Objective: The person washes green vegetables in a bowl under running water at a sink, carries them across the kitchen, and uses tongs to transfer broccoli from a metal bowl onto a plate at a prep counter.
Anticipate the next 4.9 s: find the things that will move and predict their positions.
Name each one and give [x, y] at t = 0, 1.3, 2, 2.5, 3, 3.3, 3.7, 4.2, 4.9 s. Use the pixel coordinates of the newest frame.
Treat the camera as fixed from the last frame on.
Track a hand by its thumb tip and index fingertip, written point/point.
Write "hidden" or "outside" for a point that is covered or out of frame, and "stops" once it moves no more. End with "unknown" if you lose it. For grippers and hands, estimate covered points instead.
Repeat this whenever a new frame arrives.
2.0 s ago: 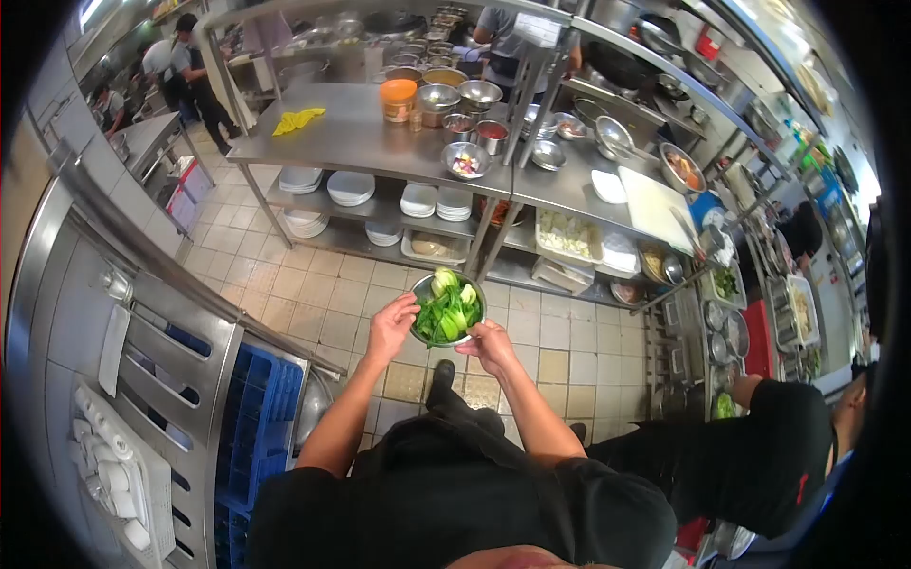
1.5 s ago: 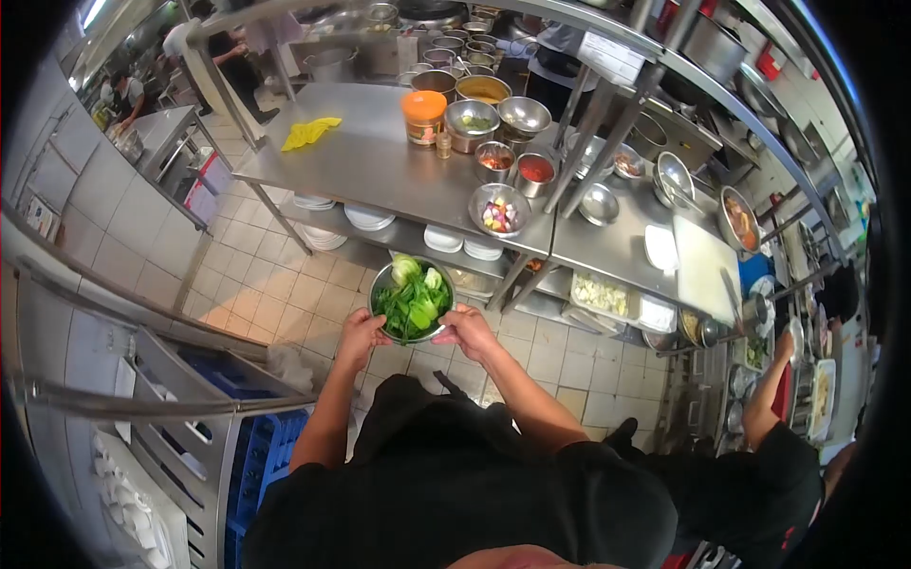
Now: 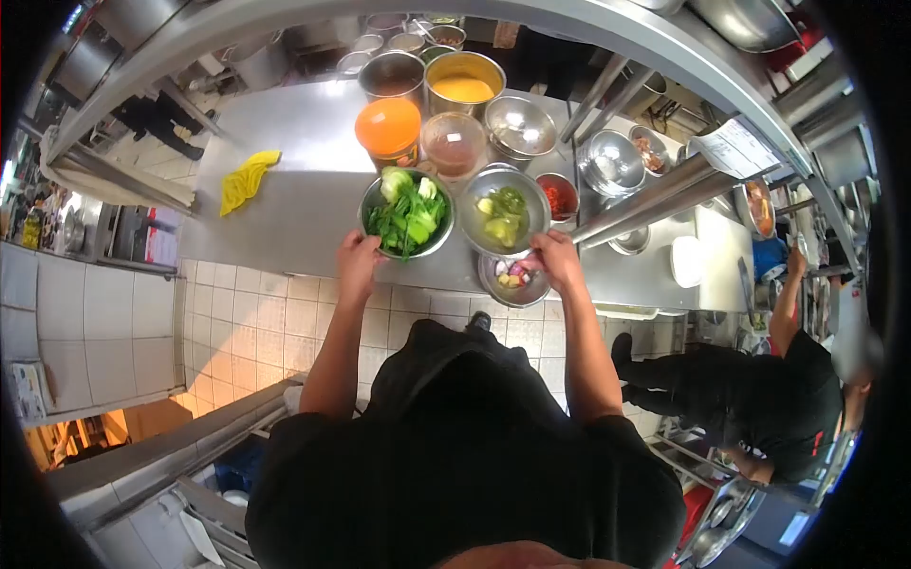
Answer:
metal bowl of fresh leafy greens: [406, 212] [457, 132] [456, 137] [456, 137] [456, 137] [456, 137] [456, 137] hidden hidden
shallow metal bowl: [503, 212] [529, 268] [548, 271] [578, 289] [580, 309] [602, 350] [623, 452] [595, 553] outside
empty shiny metal bowl: [520, 127] [520, 127] [529, 122] [538, 106] [464, 105] [493, 116] [496, 127] stops
clump of wilted greens: [503, 216] [537, 264] [561, 265] [588, 286] [589, 308] [618, 355] [641, 478] [607, 566] outside
left hand: [375, 237]/[372, 240] [429, 157]/[426, 163] [524, 160]/[513, 149] [534, 143]/[525, 137] [447, 147]/[446, 125] [476, 169]/[467, 146] [607, 424]/[608, 422] [600, 533]/[601, 533] outside
right hand: [534, 237]/[531, 242] [556, 298]/[551, 299] [571, 304]/[566, 302] [595, 325]/[588, 319] [585, 349]/[580, 341] [592, 387]/[588, 384] [602, 479]/[601, 476] [588, 544]/[596, 543] outside

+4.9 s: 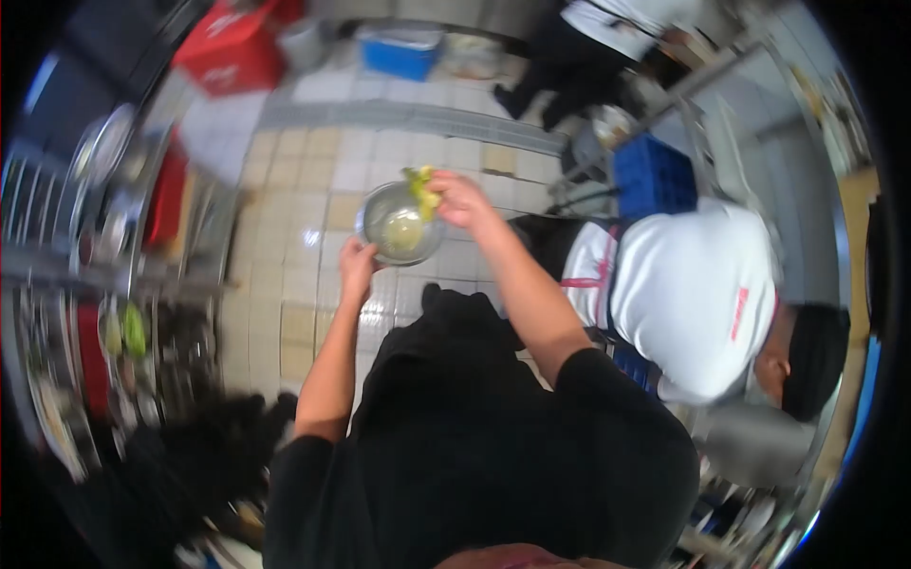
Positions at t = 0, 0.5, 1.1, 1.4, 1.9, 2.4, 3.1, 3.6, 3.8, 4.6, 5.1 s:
shallow metal bowl: [401, 223] [384, 130] [404, 69] [388, 56] [317, 33] [262, 85] [186, 188] [285, 291] [333, 326] [409, 472] outside
clump of wilted greens: [423, 191] [581, 99] hidden hidden hidden hidden hidden hidden hidden hidden hidden
left hand: [377, 246]/[370, 249] [380, 117]/[380, 113] [378, 56]/[375, 55] [342, 35]/[343, 42] [232, 141]/[234, 148] [339, 218]/[340, 225] [366, 231]/[375, 230] [410, 218]/[413, 212] [429, 210]/[433, 213] [538, 321]/[536, 318] [536, 323]/[537, 322]
right hand: [426, 184]/[424, 174] [589, 100]/[585, 99] [422, 57]/[421, 40] [388, 38]/[386, 34] [311, 19]/[318, 16] [254, 68]/[258, 67] [173, 163]/[182, 175] [271, 286]/[269, 280] [318, 325]/[312, 321] [417, 487]/[413, 484] outside

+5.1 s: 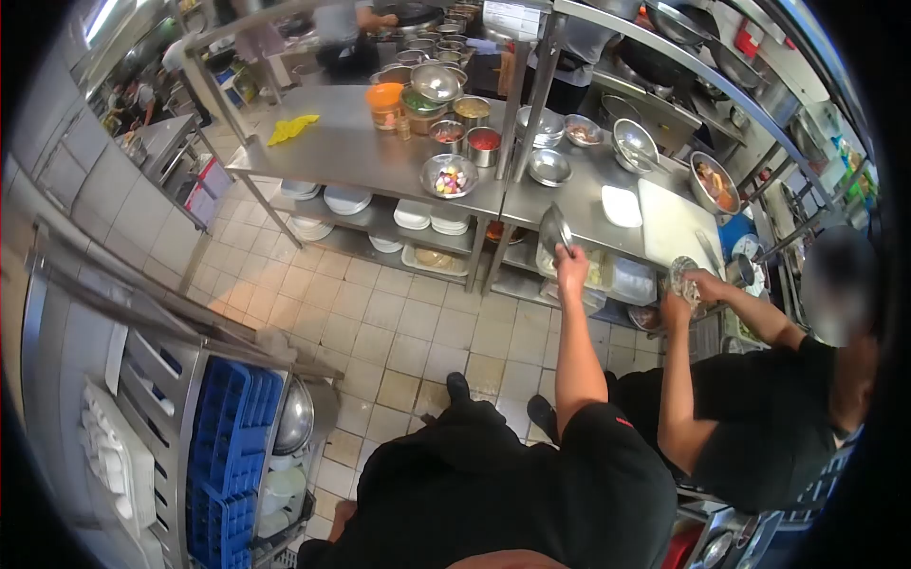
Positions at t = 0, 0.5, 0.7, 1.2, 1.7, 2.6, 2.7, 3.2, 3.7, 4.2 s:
shallow metal bowl: [555, 232] [555, 122] [541, 125] stops
left hand: [360, 500]/[358, 498] [350, 439]/[351, 441] [348, 427]/[348, 429] [340, 450]/[337, 453] [321, 414]/[322, 414] [354, 410]/[354, 408] [347, 421]/[350, 416] [341, 437]/[341, 432] [345, 424]/[343, 421] [342, 438]/[348, 426]
right hand: [559, 244]/[559, 250] [567, 122]/[571, 109] [544, 185]/[539, 193] [517, 393]/[513, 395] [488, 422]/[485, 421] [512, 469]/[508, 468] [511, 466]/[508, 463] [505, 461]/[500, 458] [505, 454]/[499, 452] [501, 448]/[499, 446]

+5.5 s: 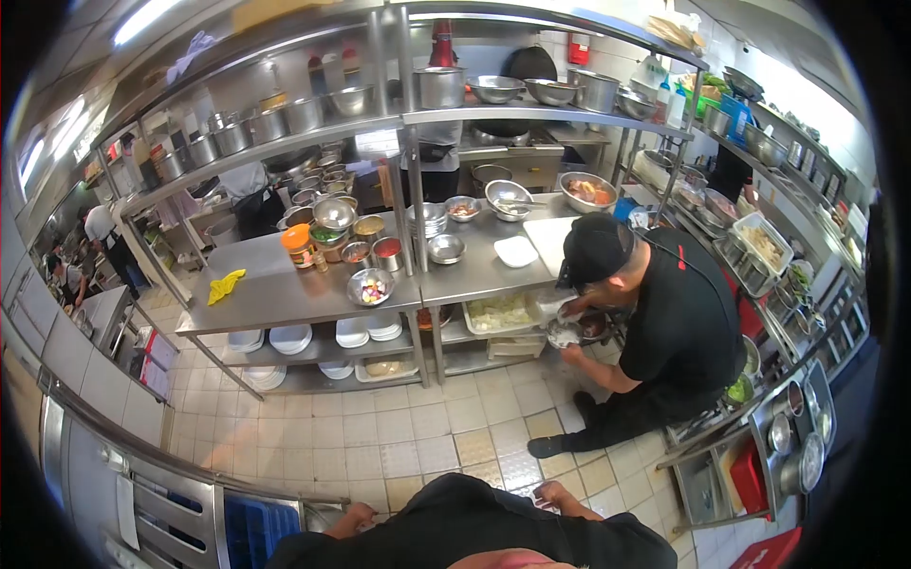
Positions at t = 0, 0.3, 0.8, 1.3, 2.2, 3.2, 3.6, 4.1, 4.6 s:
left hand: [373, 526]/[378, 512] [385, 513]/[392, 502] [400, 503]/[402, 499] [397, 518]/[404, 509] [382, 534]/[389, 522] [379, 528]/[373, 533] [368, 534]/[370, 529] stops
right hand: [533, 493]/[531, 493] [553, 504]/[552, 504] [556, 503]/[552, 503] [563, 499]/[556, 501] [543, 491]/[537, 490] [533, 491]/[528, 493] [518, 494]/[514, 495] [524, 498]/[518, 497] [526, 503]/[521, 502]

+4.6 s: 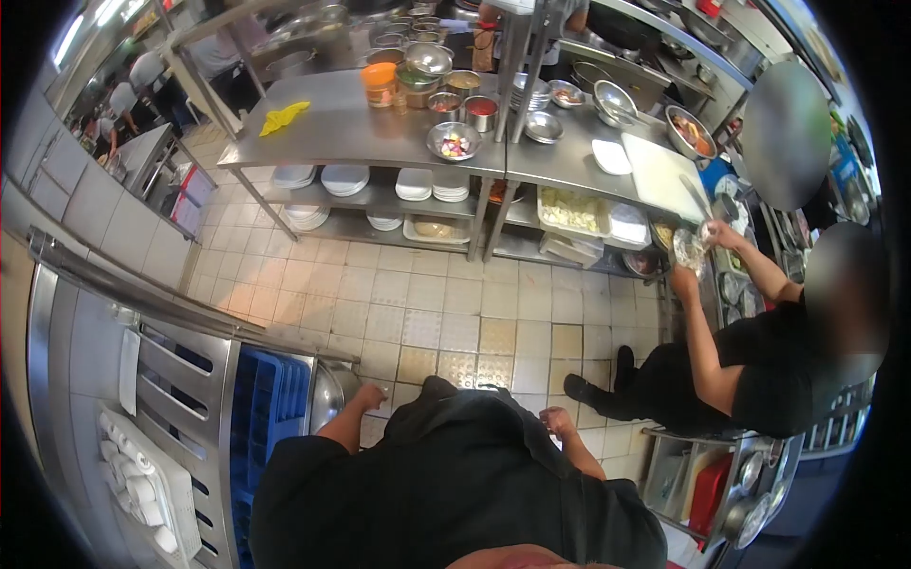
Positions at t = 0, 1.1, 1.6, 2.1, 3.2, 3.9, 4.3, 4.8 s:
left hand: [375, 409]/[383, 401] [396, 404]/[396, 397] [394, 411]/[393, 402] [390, 413]/[392, 403] [407, 395]/[408, 388] [436, 376]/[435, 376] [455, 378]/[455, 378] [486, 368]/[480, 371]
right hand: [540, 418]/[535, 415] [542, 422]/[540, 420] [546, 424]/[543, 421] [546, 425]/[543, 422] [558, 441]/[555, 439] [566, 469]/[565, 469] [584, 465]/[582, 463] [629, 400]/[626, 399]

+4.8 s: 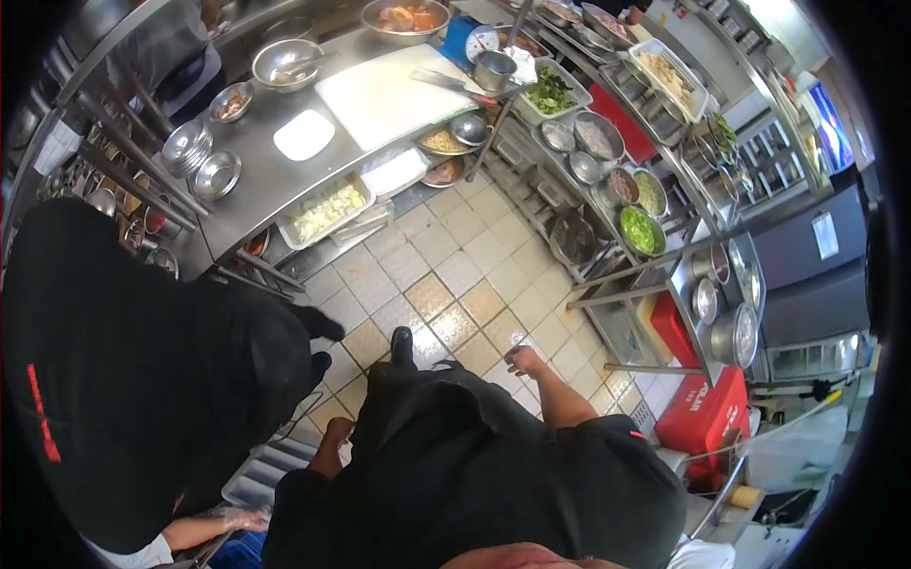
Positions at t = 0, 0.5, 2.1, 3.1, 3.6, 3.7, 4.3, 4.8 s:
small metal bowl: [468, 129] [468, 129] hidden [440, 165] [422, 258] [427, 283] [418, 300] [456, 185]
left hand: [357, 423]/[356, 427] [345, 341]/[345, 344] [478, 343]/[476, 348] [511, 346]/[513, 354] [591, 360]/[582, 364] [594, 361]/[580, 366] [570, 391]/[569, 389] [513, 427]/[513, 423]
right hand: [506, 360]/[503, 358] [503, 222]/[499, 224] [479, 116]/[472, 117] [455, 169]/[458, 169] [433, 238]/[434, 239] [434, 261]/[433, 262] [427, 280]/[423, 280] [470, 183]/[467, 184]

